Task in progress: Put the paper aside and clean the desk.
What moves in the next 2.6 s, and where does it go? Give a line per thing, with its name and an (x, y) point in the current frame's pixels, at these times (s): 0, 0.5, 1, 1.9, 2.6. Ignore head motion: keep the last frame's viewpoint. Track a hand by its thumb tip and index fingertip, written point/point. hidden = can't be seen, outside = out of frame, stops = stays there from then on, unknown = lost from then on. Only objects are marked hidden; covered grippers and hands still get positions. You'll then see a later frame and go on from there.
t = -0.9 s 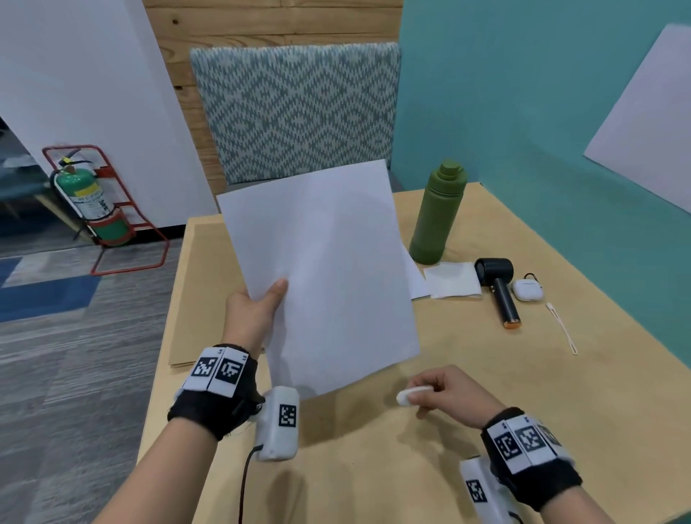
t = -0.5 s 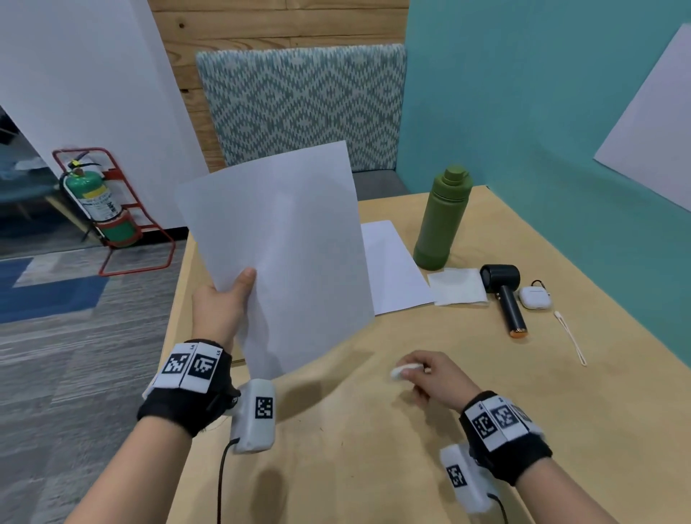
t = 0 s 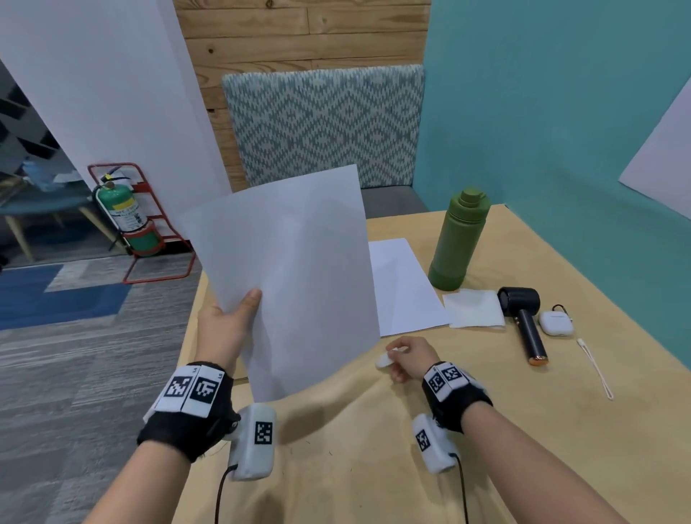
white sheet of paper: (292, 279) (323, 287) (371, 278) (386, 281) (391, 291)
left hand: (256, 289)/(253, 281) (286, 285)/(285, 282) (337, 310)/(329, 300) (358, 324)/(356, 322) (354, 289)/(339, 263)
right hand: (393, 354)/(388, 354) (404, 332)/(394, 330) (437, 351)/(437, 362) (481, 391)/(474, 390) (469, 370)/(476, 354)

